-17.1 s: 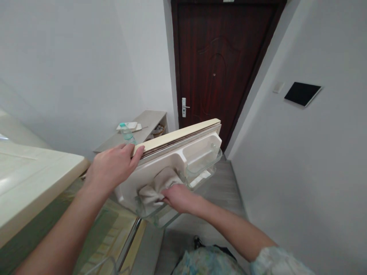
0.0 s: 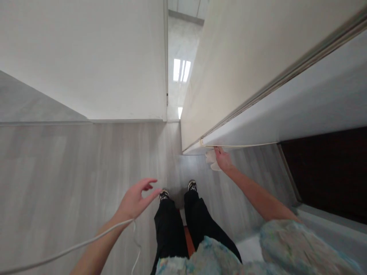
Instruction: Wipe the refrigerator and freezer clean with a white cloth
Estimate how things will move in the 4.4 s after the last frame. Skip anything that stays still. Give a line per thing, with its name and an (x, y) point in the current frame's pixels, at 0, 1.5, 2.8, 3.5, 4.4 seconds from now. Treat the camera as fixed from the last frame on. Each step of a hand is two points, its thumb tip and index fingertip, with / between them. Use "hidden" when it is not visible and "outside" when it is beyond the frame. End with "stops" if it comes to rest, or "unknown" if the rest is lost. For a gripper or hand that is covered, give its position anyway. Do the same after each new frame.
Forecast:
white cloth: (212, 159) (207, 155) (252, 226) (244, 255) (217, 210)
small white freezer door: (196, 150) (205, 145) (244, 203) (268, 234) (268, 234)
left hand: (161, 188)/(157, 183) (199, 150)/(195, 144) (203, 212)/(203, 203) (230, 233)/(234, 211) (216, 206)/(209, 194)
right hand: (218, 153)/(214, 146) (213, 147)/(214, 142) (264, 213)/(257, 203) (265, 243)/(261, 239) (224, 217)/(224, 212)

